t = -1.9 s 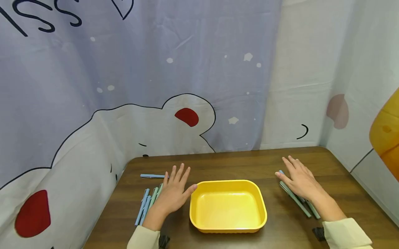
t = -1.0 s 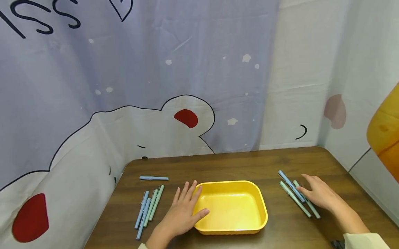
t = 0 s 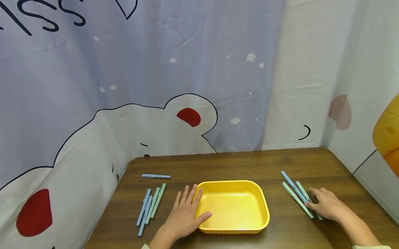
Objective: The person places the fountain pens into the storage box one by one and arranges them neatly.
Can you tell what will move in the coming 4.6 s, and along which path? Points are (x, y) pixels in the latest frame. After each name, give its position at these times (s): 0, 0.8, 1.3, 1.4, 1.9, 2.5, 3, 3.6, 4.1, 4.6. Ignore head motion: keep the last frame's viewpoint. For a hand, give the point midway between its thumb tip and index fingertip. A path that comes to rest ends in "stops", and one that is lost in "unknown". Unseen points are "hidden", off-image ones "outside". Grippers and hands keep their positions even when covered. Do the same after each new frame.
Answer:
green fountain pen: (309, 201) (310, 200) (312, 194) (307, 191) (302, 188) (288, 190) (277, 192) (261, 192) (245, 197) (233, 203)
right hand: (302, 196) (303, 197) (305, 191) (304, 191) (294, 185) (280, 186) (271, 185) (256, 184) (241, 188) (228, 194)

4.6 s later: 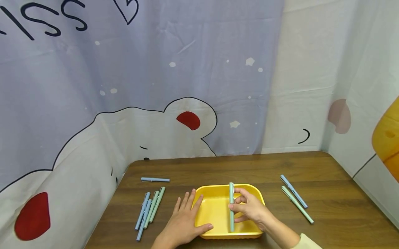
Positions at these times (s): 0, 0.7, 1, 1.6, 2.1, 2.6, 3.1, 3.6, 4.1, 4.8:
green fountain pen: (232, 207) (218, 210) (213, 210) (207, 213) stops
right hand: (228, 197) (215, 201) (209, 203) (203, 209) (204, 213) (206, 214) (216, 210) (233, 201) (250, 195) (268, 191)

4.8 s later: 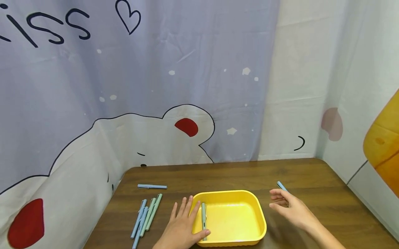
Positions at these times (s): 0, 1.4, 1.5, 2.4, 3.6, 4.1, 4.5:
green fountain pen: (294, 210) (294, 210) (294, 210) (293, 212) (276, 207) (270, 207) (265, 205)
right hand: (266, 196) (281, 205) (280, 205) (280, 206) (271, 199) (263, 199) (259, 196)

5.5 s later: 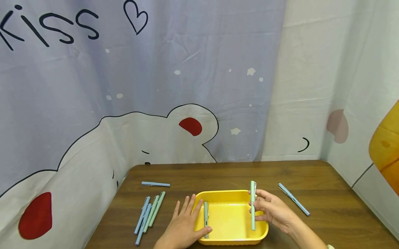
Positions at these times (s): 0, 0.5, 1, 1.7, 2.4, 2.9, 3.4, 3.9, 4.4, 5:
green fountain pen: (253, 205) (248, 206) (240, 208) (227, 214) (217, 217) (214, 218) stops
right hand: (248, 196) (243, 196) (236, 196) (224, 201) (213, 207) (210, 210) (210, 212) (210, 212) (212, 213) (215, 208)

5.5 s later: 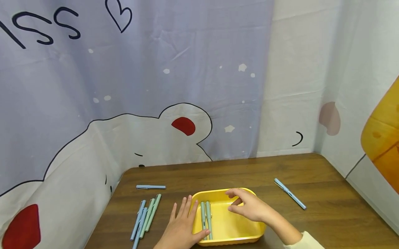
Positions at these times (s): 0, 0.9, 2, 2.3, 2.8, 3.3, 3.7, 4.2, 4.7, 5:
blue fountain pen: (291, 194) (291, 194) (291, 194) (291, 194) (291, 194) (291, 194) (288, 195) (285, 197) (279, 195) (276, 193)
right hand: (224, 200) (256, 190) (276, 187) (279, 187) (280, 187) (280, 190) (280, 190) (279, 192) (275, 188) (272, 186)

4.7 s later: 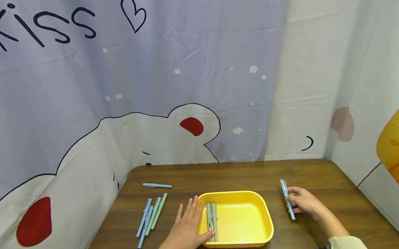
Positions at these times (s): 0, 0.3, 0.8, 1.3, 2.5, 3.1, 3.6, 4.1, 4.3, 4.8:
blue fountain pen: (288, 200) (285, 198) (283, 195) (276, 197) (252, 209) (241, 213) (234, 216) (229, 218) (228, 219) (226, 221)
right hand: (283, 193) (281, 190) (279, 187) (272, 188) (248, 198) (237, 203) (231, 206) (226, 210) (224, 211) (222, 214)

